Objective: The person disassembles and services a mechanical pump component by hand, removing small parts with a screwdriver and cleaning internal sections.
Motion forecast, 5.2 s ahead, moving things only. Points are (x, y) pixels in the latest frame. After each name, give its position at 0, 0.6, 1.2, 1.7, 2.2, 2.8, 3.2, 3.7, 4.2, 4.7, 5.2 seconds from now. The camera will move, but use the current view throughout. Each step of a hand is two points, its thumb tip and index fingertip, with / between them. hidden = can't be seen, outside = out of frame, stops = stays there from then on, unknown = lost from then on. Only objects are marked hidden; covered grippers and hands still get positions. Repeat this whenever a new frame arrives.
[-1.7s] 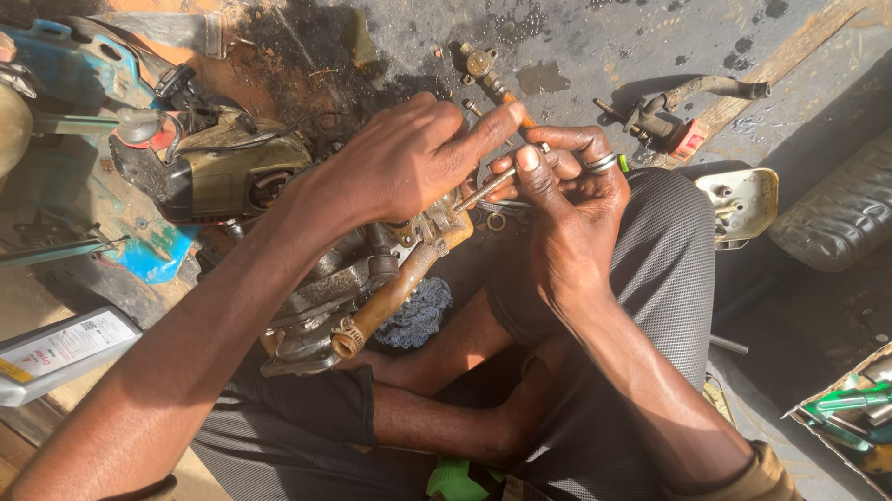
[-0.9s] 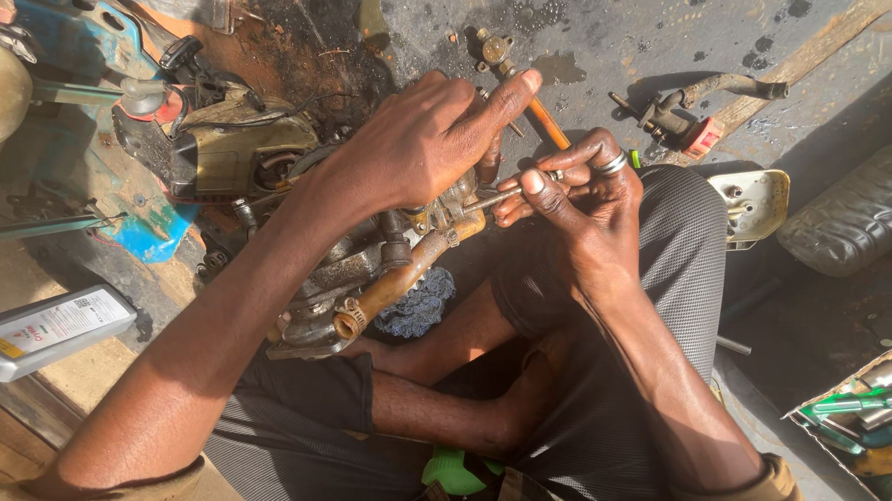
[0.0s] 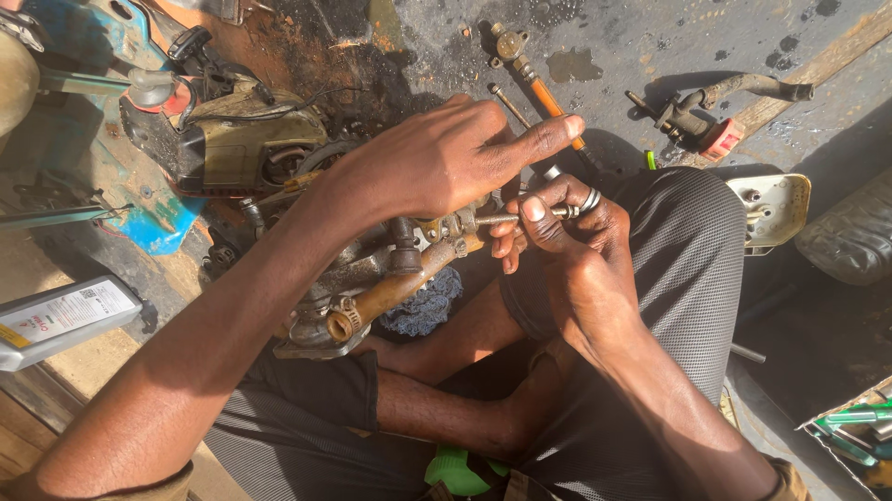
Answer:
metal pump assembly with amber hose: (360, 256) (364, 254) (351, 256) (353, 258) (355, 256) (356, 251) (354, 249) (344, 234) (338, 234) (305, 257) (317, 238)
long steel bolt: (519, 217) (521, 219) (513, 229) (515, 236) (535, 228) (520, 226) (516, 229) (478, 256) hidden hidden hidden
left hand: (509, 168)/(571, 136) (505, 179)/(561, 127) (532, 174)/(512, 172) (501, 196)/(580, 163) (542, 225)/(534, 191) (537, 209)/(512, 163) (522, 196)/(567, 135) (503, 169)/(569, 138) (504, 180)/(550, 130) (429, 256)/(424, 206) (435, 267)/(436, 189)
right hand: (527, 204)/(520, 218) (500, 222)/(497, 219) (507, 218)/(508, 228) (507, 235)/(504, 239) (524, 224)/(519, 237) (524, 231)/(499, 201) (500, 234)/(488, 218) (444, 275)/(473, 241) (436, 269)/(486, 253) (447, 263)/(482, 241) (455, 264)/(483, 249)

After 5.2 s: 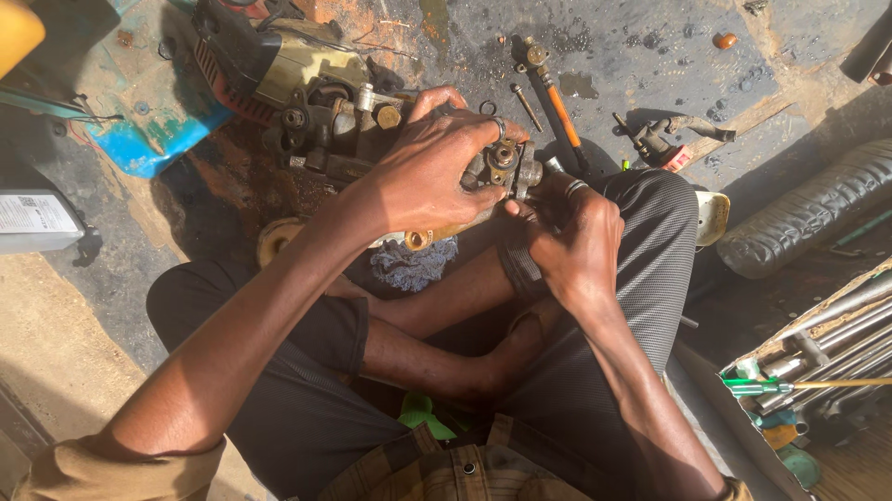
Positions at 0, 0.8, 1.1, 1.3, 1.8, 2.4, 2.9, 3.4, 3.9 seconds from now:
long steel bolt: hidden (532, 207) (532, 213) (534, 210) (532, 204) hidden hidden (559, 213) (559, 213)
left hand: (504, 199)/(520, 133) (507, 205)/(529, 137) (502, 213)/(532, 140) (504, 213)/(533, 139) (497, 217)/(530, 134) (499, 214)/(534, 140) stops
right hand: (512, 205)/(536, 198) (559, 184)/(530, 201) (553, 192)/(531, 208) (557, 193)/(540, 209) (554, 210)/(536, 206) (547, 226)/(542, 199) (547, 226)/(538, 203) (581, 205)/(581, 149) (565, 225)/(560, 154)

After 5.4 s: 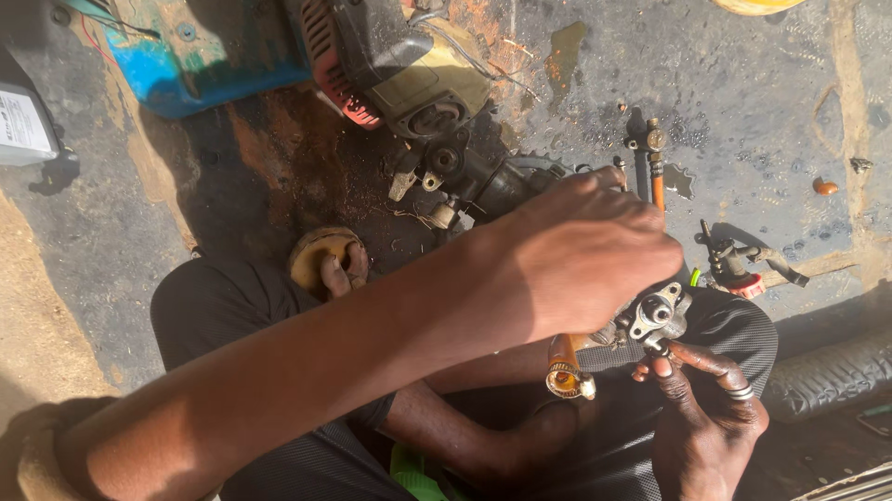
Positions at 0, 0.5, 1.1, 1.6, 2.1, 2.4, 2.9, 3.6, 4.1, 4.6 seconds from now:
metal pump assembly with amber hose: (564, 250) (563, 246) (547, 245) (538, 244) (530, 236) (528, 237) (532, 224) (570, 209) (576, 198) (583, 196)
long steel bolt: (663, 352) (651, 339) (639, 326) (650, 330) (639, 334) (631, 337) (640, 300) (680, 310) hidden hidden
left hand: (604, 270)/(624, 257) (626, 264)/(645, 257) (596, 237)/(621, 185) (578, 251)/(575, 186) (586, 243)/(582, 184) (580, 238)/(573, 184) (567, 206)/(534, 163) (593, 185)/(588, 146) (594, 178)/(594, 137) (605, 178)/(602, 134)
right hand: (657, 367)/(676, 352) (650, 357)/(668, 344) (645, 338)/(653, 330) (662, 339)/(645, 348) (662, 349)/(677, 341) (630, 350)/(654, 336) (634, 305)/(646, 304) (677, 300)/(680, 293) (708, 308)/(708, 296) (703, 306)/(703, 290)

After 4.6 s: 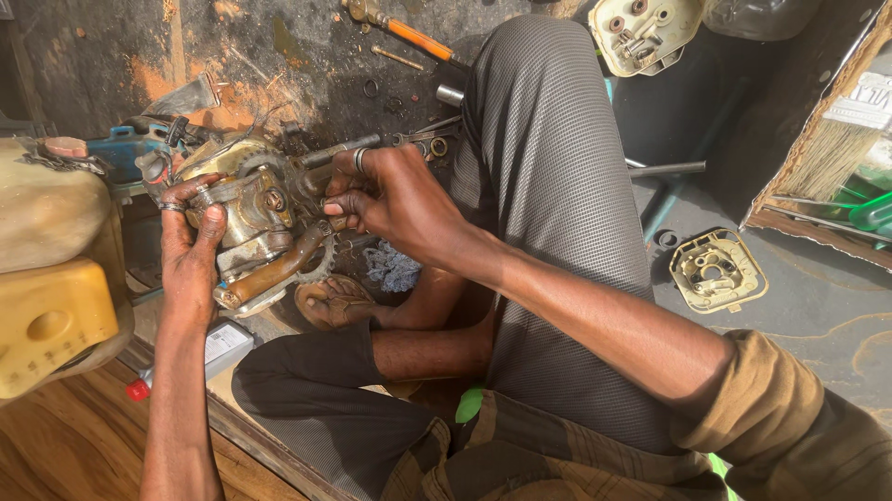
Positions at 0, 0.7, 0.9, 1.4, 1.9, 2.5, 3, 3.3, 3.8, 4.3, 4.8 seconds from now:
metal pump assembly with amber hose: (254, 216) (249, 216) (244, 214) (243, 217) (255, 221) (254, 234) (249, 250) (265, 250) stops
left hand: (221, 208)/(210, 186) (210, 208)/(199, 187) (207, 210)/(197, 186) (209, 213)/(200, 189) (217, 210)/(207, 189) (225, 217)/(218, 199) (225, 232)/(219, 209) (234, 229)/(216, 201) (235, 234)/(221, 208) stops
right hand: (330, 199)/(326, 188) (329, 207)/(321, 197) (315, 215)/(312, 183) (303, 217)/(309, 200) (321, 216)/(318, 194) (324, 211)/(349, 208) (339, 205)/(370, 215) (324, 195)/(358, 204) (325, 209)/(351, 217) (325, 218)/(358, 218) (315, 240)/(331, 227)

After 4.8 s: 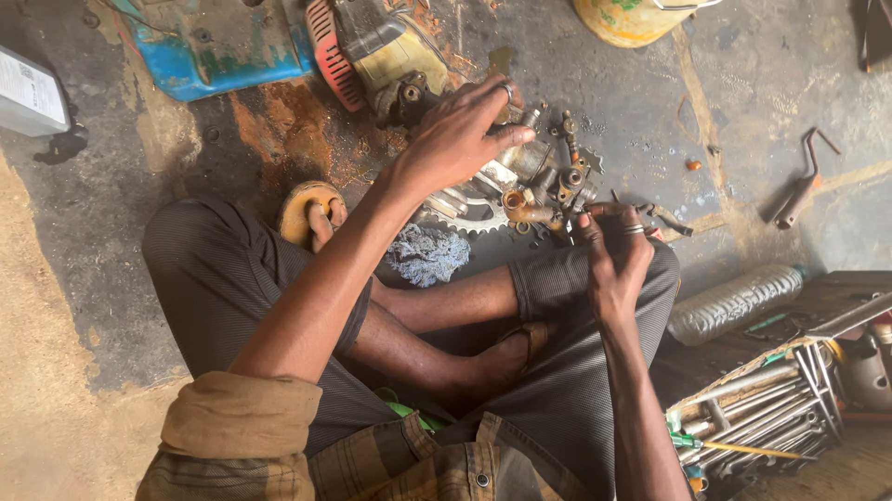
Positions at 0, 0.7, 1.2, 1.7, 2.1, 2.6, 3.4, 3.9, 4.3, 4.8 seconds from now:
left hand: (531, 136)/(505, 100) (523, 190)/(517, 122) (517, 195)/(528, 133) (520, 193)/(539, 141) (522, 192)/(536, 135) (521, 189)/(535, 140) stops
right hand: (590, 216)/(592, 218) (596, 217)/(592, 220) (578, 225)/(580, 220) (577, 225)/(581, 220) (580, 221)/(581, 217) (583, 215)/(578, 216) (582, 213)/(579, 219) (586, 211)/(585, 212) (586, 209)/(589, 210) (585, 207)/(570, 218)

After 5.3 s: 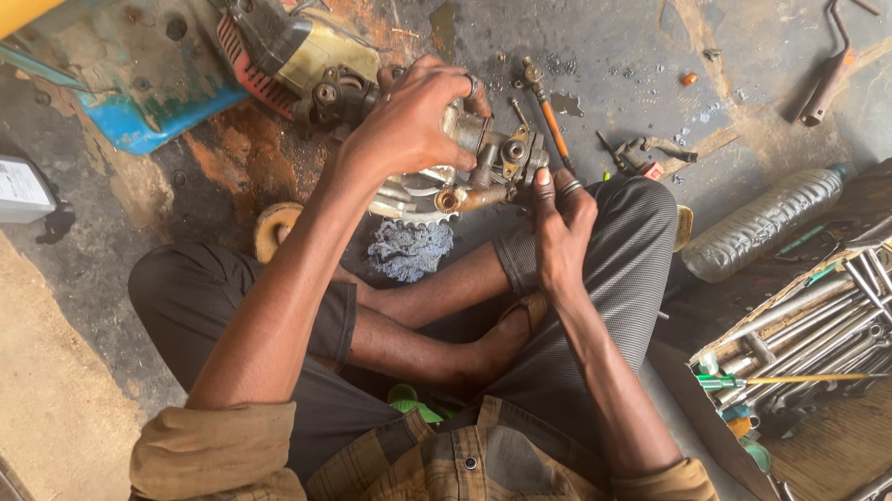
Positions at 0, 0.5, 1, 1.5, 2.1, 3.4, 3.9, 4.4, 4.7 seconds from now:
metal pump assembly with amber hose: (435, 139) (432, 137) (437, 147) (435, 151) (435, 151) (449, 135) (459, 132) stops
long steel bolt: (519, 113) (519, 113) (519, 113) (519, 113) (519, 113) (516, 116) (564, 141) (563, 138) (561, 146)
left hand: (470, 172)/(474, 115) (467, 171)/(473, 112) (442, 173)/(489, 95) (443, 245)/(493, 98) (456, 227)/(482, 105) (468, 200)/(491, 102) stops
right hand: (542, 168)/(528, 192) (542, 170)/(526, 201) (464, 217)/(500, 189) (477, 215)/(544, 142) (463, 202)/(518, 130) (526, 108)/(524, 93) (599, 137)/(604, 132) (595, 134)/(598, 129) (585, 153)/(595, 150)

